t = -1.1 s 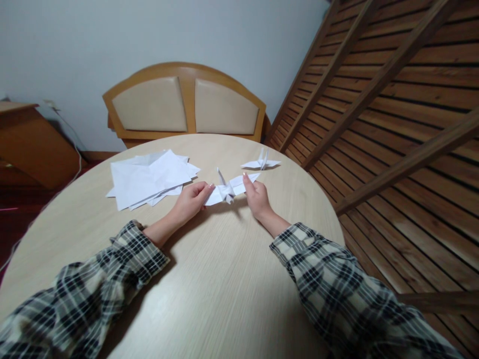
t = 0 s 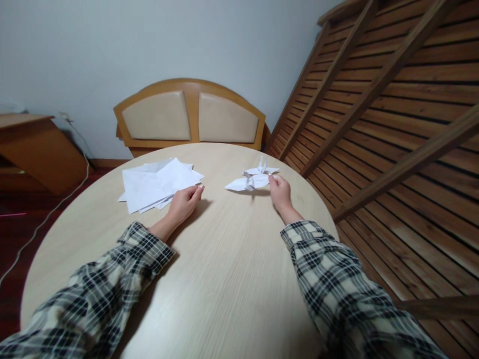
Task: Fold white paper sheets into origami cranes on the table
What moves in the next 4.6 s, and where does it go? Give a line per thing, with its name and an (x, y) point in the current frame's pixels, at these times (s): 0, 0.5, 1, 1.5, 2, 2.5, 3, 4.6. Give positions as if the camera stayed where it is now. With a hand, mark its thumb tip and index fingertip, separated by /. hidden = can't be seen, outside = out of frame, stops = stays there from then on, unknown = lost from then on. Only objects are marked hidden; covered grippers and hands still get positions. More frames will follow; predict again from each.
white origami crane: (250, 183) (285, 163) (285, 165) (269, 168) (278, 172) (280, 173) hidden (278, 175)
creased white paper sheet: (150, 185) (150, 185) (150, 185) (150, 185) (150, 185) (150, 185) (150, 185) (168, 179)
left hand: (203, 188)/(197, 201) (203, 189)/(198, 202) (204, 189)/(199, 202) (205, 190)/(200, 203) (206, 191)/(199, 203) (206, 191)/(199, 204) (200, 192)/(193, 198) (158, 178)/(164, 174)
right hand: (270, 175)/(268, 185) (303, 171)/(300, 177) (297, 176)/(293, 174) (282, 178)/(277, 175) (289, 179)/(285, 173) (290, 181)/(289, 176) unknown

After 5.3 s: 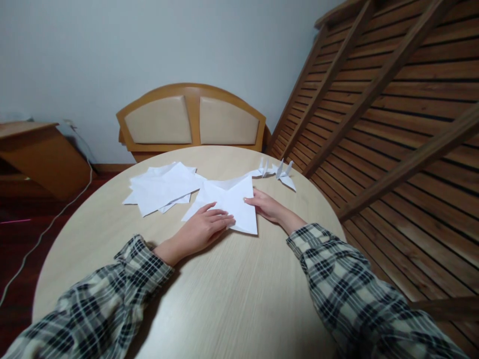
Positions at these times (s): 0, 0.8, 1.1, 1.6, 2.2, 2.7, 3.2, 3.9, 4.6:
left hand: (226, 229)/(238, 223) (197, 198)/(195, 187) (198, 199)/(199, 190) (200, 201)/(199, 202) (198, 200)/(201, 198) (201, 200)/(198, 195) (186, 184)/(201, 184) (207, 196)/(213, 198) (208, 202)/(207, 200)
right hand: (243, 202)/(240, 195) (245, 205)/(241, 195) (247, 204)/(242, 194) (247, 204)/(242, 195) (247, 204)/(243, 195) (249, 206)/(244, 201) (251, 201)/(249, 197) (247, 207)/(243, 203) (253, 187)/(240, 189)

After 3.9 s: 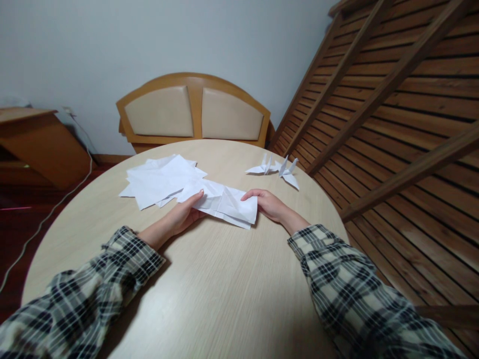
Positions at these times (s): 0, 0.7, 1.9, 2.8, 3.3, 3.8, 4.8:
creased white paper sheet: (220, 201) (219, 199) (228, 212) (218, 221) (215, 226) (214, 228) (214, 209)
left hand: (206, 191)/(212, 193) (207, 198)/(205, 195) (221, 211)/(222, 202) (217, 220)/(221, 210) (216, 227)/(220, 217) (215, 229)/(221, 219) (216, 205)/(219, 209)
right hand: (248, 204)/(243, 200) (254, 183)/(240, 185) (235, 202)/(242, 204) (223, 212)/(226, 217) (228, 202)/(236, 212) (238, 190)/(245, 210) (229, 200)/(236, 211)

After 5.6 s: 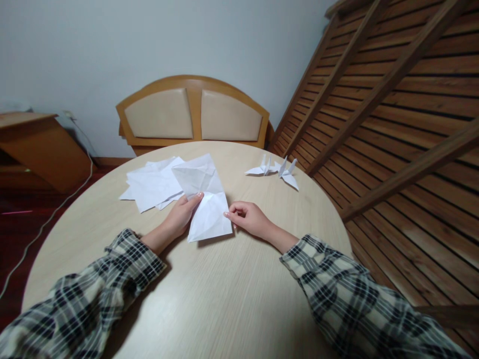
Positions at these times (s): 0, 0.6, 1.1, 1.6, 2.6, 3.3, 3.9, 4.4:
creased white paper sheet: (206, 196) (200, 192) (218, 220) (228, 183) (212, 190) (205, 183) stops
left hand: (208, 195)/(207, 199) (202, 191)/(201, 194) (219, 217)/(218, 218) (216, 206)/(217, 209) (214, 205)/(217, 214) (200, 188)/(207, 194) (206, 197)/(203, 206) (206, 198)/(205, 203)
right hand: (223, 215)/(230, 221) (224, 216)/(235, 225) (230, 201)/(235, 210) (245, 191)/(247, 189) (234, 199)/(235, 196) (230, 205)/(231, 211) (238, 198)/(239, 177) (236, 208)/(226, 201)

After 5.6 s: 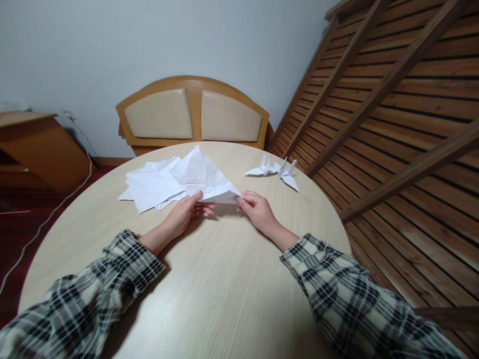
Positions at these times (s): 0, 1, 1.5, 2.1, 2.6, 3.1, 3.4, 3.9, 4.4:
creased white paper sheet: (204, 181) (208, 185) (208, 186) (214, 191) (217, 189) (218, 184) (220, 183) (222, 183) (223, 186)
left hand: (203, 191)/(210, 200) (210, 197)/(212, 209) (211, 199)/(212, 215) (215, 207)/(211, 215) (219, 201)/(215, 206) (219, 194)/(216, 198) (221, 189)/(217, 196) (220, 187)/(216, 195) (208, 179)/(206, 194)
right hand: (235, 197)/(237, 211) (235, 197)/(238, 191) (231, 202)/(231, 192) (227, 205)/(226, 201) (225, 197)/(227, 196) (229, 185)/(230, 194) (232, 182)/(231, 190) (231, 183)/(229, 188) unknown

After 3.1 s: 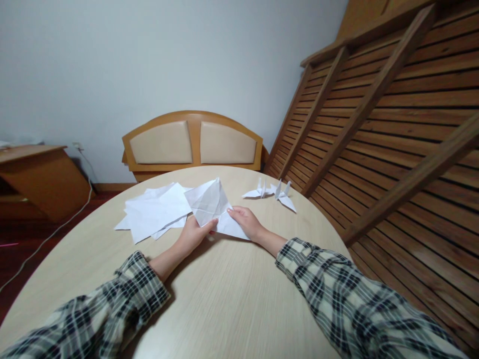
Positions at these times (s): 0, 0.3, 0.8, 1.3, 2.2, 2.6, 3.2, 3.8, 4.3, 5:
creased white paper sheet: (216, 209) (218, 208) (219, 208) (221, 211) (223, 217) (206, 198) (208, 202) (212, 206) (211, 204) (209, 203)
left hand: (217, 220)/(214, 224) (219, 215)/(215, 221) (218, 212)/(214, 221) (206, 205)/(204, 220) (209, 222)/(225, 203) (202, 200)/(206, 196) (202, 198)/(209, 196) (209, 203)/(218, 199) stops

